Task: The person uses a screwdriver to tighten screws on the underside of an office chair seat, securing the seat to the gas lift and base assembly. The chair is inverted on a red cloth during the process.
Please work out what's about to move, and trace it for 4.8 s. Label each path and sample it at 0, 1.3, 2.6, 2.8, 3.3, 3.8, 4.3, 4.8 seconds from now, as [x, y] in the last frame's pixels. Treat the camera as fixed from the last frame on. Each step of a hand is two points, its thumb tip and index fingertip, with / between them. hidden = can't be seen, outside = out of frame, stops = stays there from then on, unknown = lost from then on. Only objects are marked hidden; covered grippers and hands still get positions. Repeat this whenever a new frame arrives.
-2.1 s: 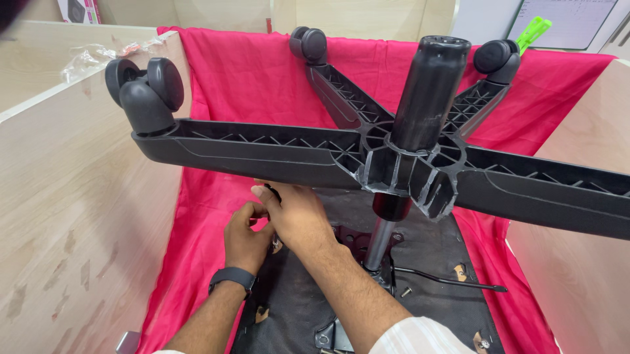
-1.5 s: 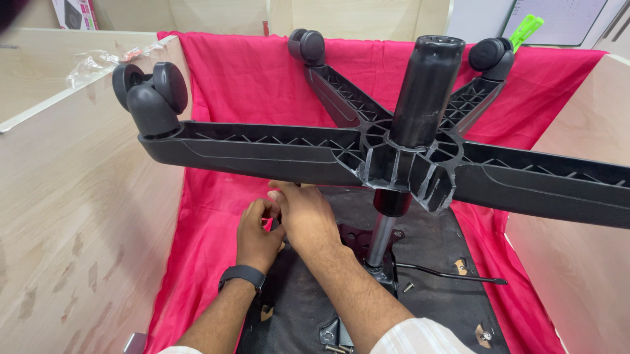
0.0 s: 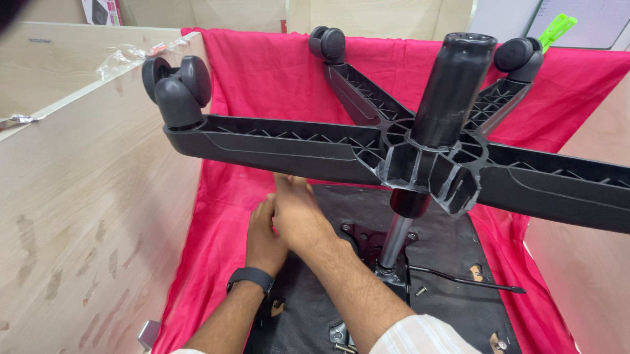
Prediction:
left hand: [293, 219]/[282, 199] [287, 217]/[283, 203] [293, 217]/[285, 193] [289, 216]/[286, 197] [286, 221]/[277, 208] [287, 218]/[280, 204] [284, 211]/[276, 197] [291, 223]/[291, 209]
right hand: [277, 215]/[274, 156] [269, 192]/[280, 177] [286, 193]/[292, 168] [284, 196]/[277, 180] [271, 199]/[281, 177] [270, 194]/[276, 183] [268, 197]/[273, 185] [273, 203]/[271, 172]

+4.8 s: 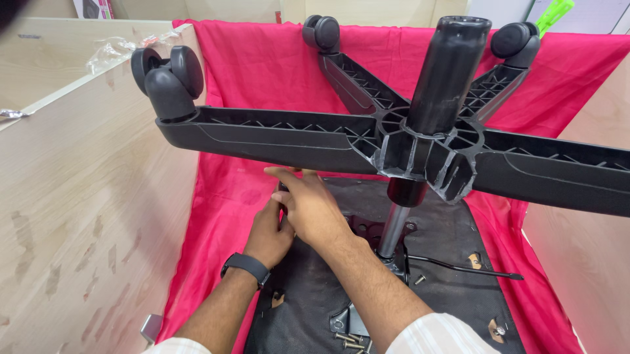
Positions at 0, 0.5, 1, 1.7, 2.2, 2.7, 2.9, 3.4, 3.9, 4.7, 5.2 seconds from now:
left hand: [290, 215]/[290, 201] [292, 209]/[294, 189] [292, 210]/[295, 195] [288, 208]/[292, 195] [295, 208]/[292, 195] [294, 212]/[294, 195] [286, 209]/[281, 197] [286, 216]/[286, 204] [287, 218]/[284, 197] [293, 218]/[287, 204] [294, 216]/[293, 203]
right hand: [271, 195]/[268, 164] [280, 196]/[295, 168] [273, 194]/[295, 169] [278, 195]/[300, 181] [277, 193]/[287, 174] [292, 201]/[281, 185] [270, 191]/[286, 169] [282, 203]/[275, 177] [285, 205]/[282, 179] [275, 197]/[288, 169] [293, 201]/[288, 183]

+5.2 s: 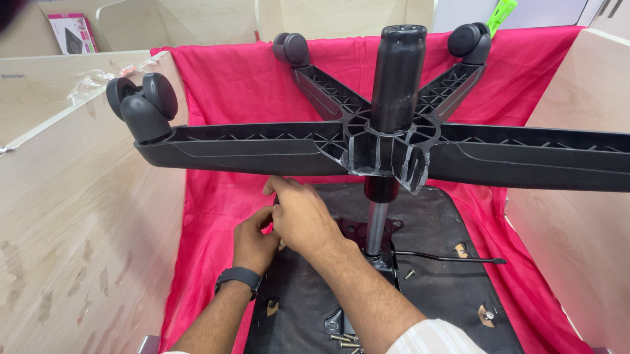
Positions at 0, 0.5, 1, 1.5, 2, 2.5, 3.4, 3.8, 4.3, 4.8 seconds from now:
left hand: [283, 222]/[280, 209] [283, 224]/[282, 213] [285, 222]/[286, 209] [285, 224]/[278, 212] [285, 223]/[278, 209] [284, 223]/[280, 209] [285, 247]/[284, 238] [281, 240]/[280, 234] [280, 238]/[281, 232] [282, 230]/[279, 224]
right hand: [277, 206]/[271, 190] [271, 216]/[277, 206] [275, 202]/[291, 191] [271, 195]/[296, 196] [262, 197]/[277, 181] [269, 207]/[280, 184] [288, 226]/[280, 219] [274, 208]/[291, 184] [275, 211]/[265, 192] [269, 201]/[274, 178]

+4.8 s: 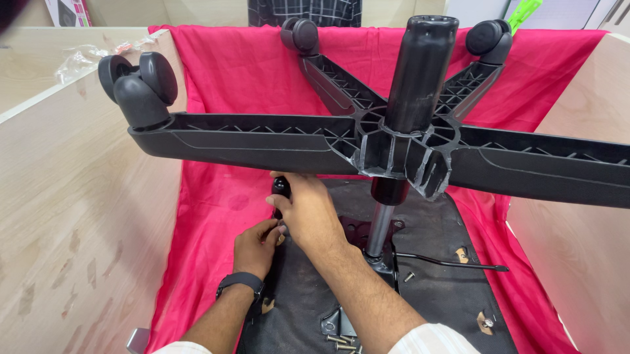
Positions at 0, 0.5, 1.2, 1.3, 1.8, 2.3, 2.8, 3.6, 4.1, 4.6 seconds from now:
right hand: [270, 198]/[276, 175] [271, 196]/[272, 175] [263, 194]/[269, 177] [259, 198]/[266, 177] [261, 188]/[260, 169] [271, 197]/[280, 188] [270, 196]/[269, 177] [255, 195]/[265, 173] [264, 190]/[260, 168] [271, 191]/[280, 173]

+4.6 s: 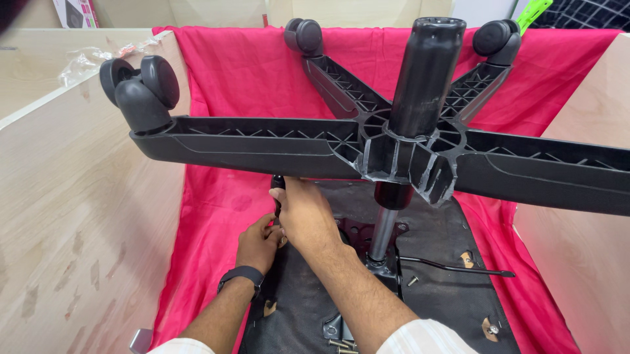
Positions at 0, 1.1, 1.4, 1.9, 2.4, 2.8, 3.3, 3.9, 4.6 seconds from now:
black-handled screwdriver: [278, 199] [278, 201] [282, 202] [279, 203] [273, 205] [282, 207] [312, 213] [323, 288] [331, 275]
silver screw: hidden hidden hidden hidden hidden hidden [285, 244] [302, 252] [324, 263]
left hand: [281, 230]/[278, 216] [285, 238]/[285, 237] [287, 239]/[284, 237] [285, 242]/[285, 233] [278, 232]/[280, 224] [283, 234]/[286, 228] [286, 244]/[282, 237] [286, 239]/[276, 242] [315, 260]/[311, 244]
right hand: [275, 194]/[284, 176] [279, 190]/[282, 180] [269, 193]/[278, 176] [274, 190]/[271, 168] [271, 197]/[264, 174] [273, 198]/[277, 176] [303, 200]/[312, 184] [337, 247]/[346, 259] [336, 230]/[346, 250]

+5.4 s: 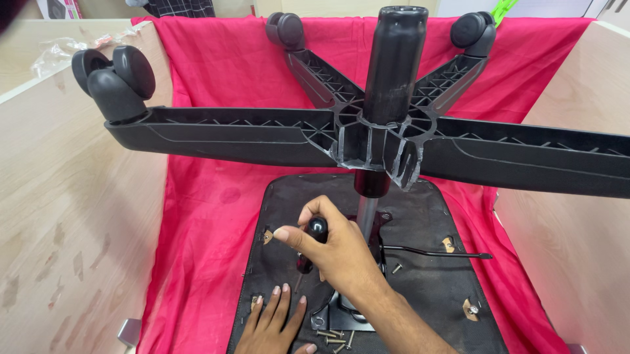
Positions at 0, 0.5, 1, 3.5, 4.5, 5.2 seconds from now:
black-handled screwdriver: [308, 254] [315, 265] [322, 262] [388, 284] outside outside
left hand: [312, 347]/[300, 300] [340, 353]/[346, 328] outside/[330, 347] unknown
right hand: [280, 231]/[302, 231] [286, 256]/[304, 234] [298, 244]/[313, 231] [371, 268]/[384, 254] outside outside

